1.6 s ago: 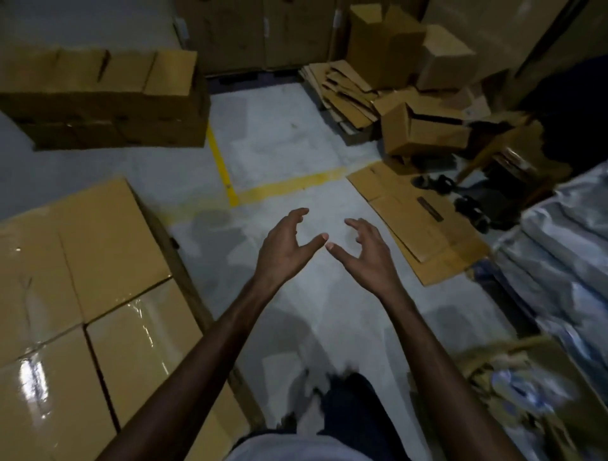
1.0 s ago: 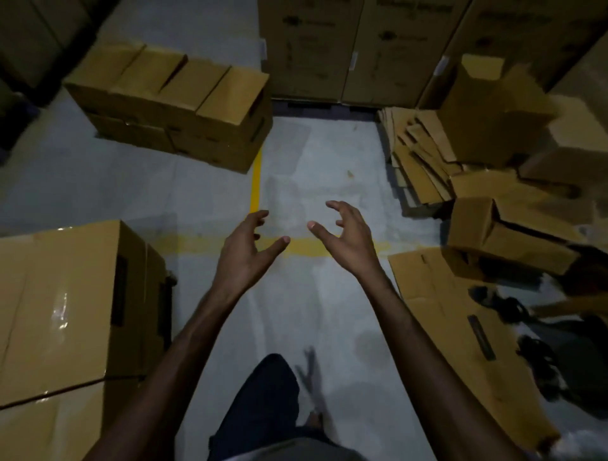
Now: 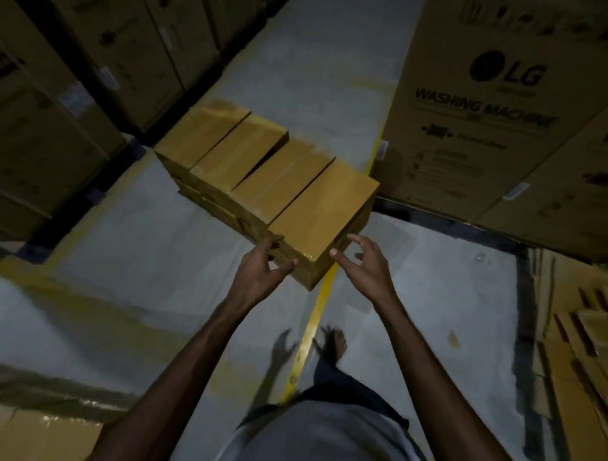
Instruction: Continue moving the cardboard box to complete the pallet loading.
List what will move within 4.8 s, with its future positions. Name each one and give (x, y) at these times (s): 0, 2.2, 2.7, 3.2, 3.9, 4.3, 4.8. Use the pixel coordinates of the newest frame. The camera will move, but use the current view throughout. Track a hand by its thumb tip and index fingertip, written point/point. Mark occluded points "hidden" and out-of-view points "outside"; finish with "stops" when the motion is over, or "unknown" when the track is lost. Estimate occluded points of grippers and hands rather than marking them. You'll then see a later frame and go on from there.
taped brown cardboard box: (325, 211) (331, 209) (325, 214) (328, 186) (289, 106) (146, 126) outside
right hand: (332, 249)/(347, 235) (331, 209)/(341, 226) (336, 208)/(344, 225) (347, 172)/(358, 184) (319, 90)/(336, 91) (167, 91)/(187, 88) outside

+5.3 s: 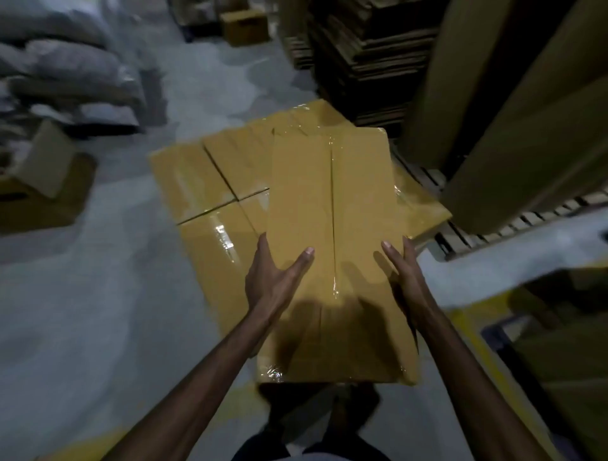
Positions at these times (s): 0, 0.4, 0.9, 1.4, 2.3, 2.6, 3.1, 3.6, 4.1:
taped brown cardboard box: (334, 255) (269, 257) (219, 252) (217, 256) (221, 252) (223, 253) (224, 254) (221, 252) (222, 247)
left hand: (312, 247)/(264, 229) (256, 251)/(200, 256) (192, 234)/(152, 254) (191, 238)/(169, 256) (217, 245)/(179, 252) (219, 245)/(180, 251) (219, 250)/(181, 249) (219, 259)/(188, 261) (238, 289)/(202, 309)
right hand: (385, 242)/(399, 231) (314, 222)/(324, 212) (244, 206)/(262, 202) (230, 216)/(250, 209) (238, 223)/(257, 213) (242, 223)/(260, 215) (245, 225)/(263, 215) (272, 205)/(281, 210) (276, 259)/(280, 249)

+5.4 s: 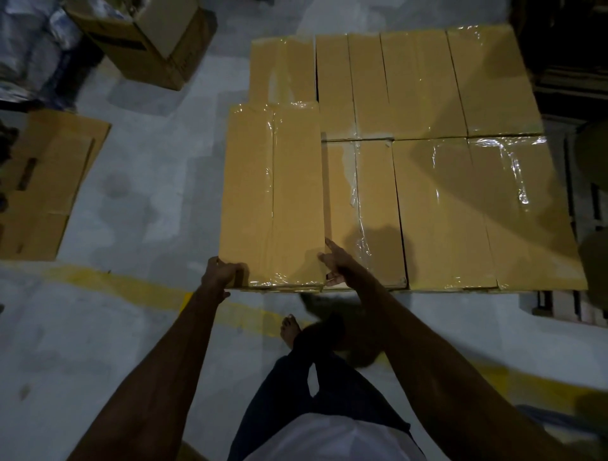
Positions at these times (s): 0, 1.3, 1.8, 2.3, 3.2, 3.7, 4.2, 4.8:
taped brown cardboard box: (273, 195) (297, 178) stops
left hand: (248, 269)/(226, 261) (119, 281)/(96, 275) outside outside outside unknown
right hand: (319, 256)/(326, 238) (117, 287)/(133, 260) outside outside outside unknown

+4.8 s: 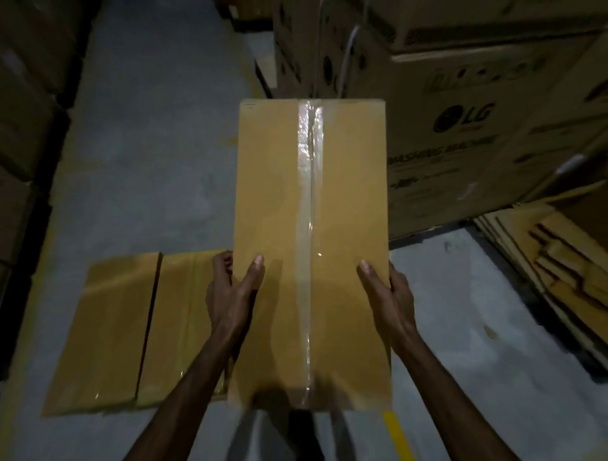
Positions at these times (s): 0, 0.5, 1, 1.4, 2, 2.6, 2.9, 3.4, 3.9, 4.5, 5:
brown cardboard box with pale tape: (312, 252) outside hidden hidden hidden hidden hidden hidden hidden hidden hidden
left hand: (258, 258)/(244, 253) outside/(563, 379) unknown
right hand: (365, 262)/(368, 254) outside unknown

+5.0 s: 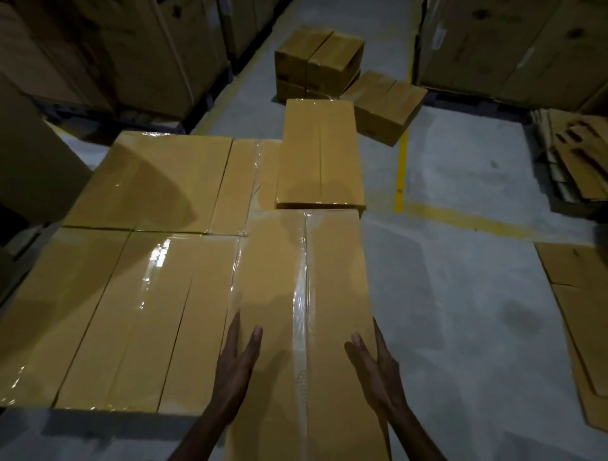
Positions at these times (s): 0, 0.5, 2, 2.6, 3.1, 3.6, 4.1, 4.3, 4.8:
brown cardboard box with pale tape: (306, 337) (319, 328) (318, 309) (318, 303) (318, 302) (319, 302) (307, 299) stops
left hand: (259, 328)/(239, 307) (280, 310)/(260, 291) (286, 295)/(266, 282) (261, 389)/(257, 391) (263, 382)/(267, 382) (269, 382)/(264, 384) (329, 345)/(287, 311) (385, 340)/(341, 294) (586, 325)/(519, 277)
right hand: (356, 332)/(373, 314) (362, 323)/(375, 309) (363, 305)/(374, 295) (385, 381)/(370, 382) (380, 386)/(364, 383) (380, 385)/(369, 382) (433, 349)/(425, 342) (486, 337)/(470, 325) (588, 310)/(562, 301)

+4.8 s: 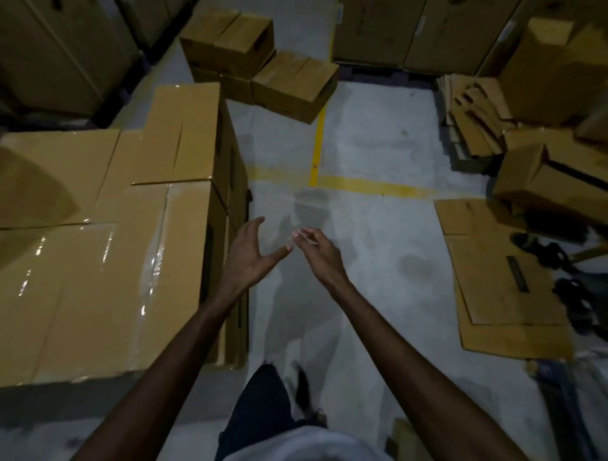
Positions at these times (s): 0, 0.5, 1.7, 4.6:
brown cardboard box with yellowish tape: (245, 40) (245, 40) (245, 40) (247, 16)
left hand: (291, 244)/(262, 216) (322, 135)/(300, 123) outside outside
right hand: (294, 232)/(298, 230) (318, 128)/(321, 129) outside outside

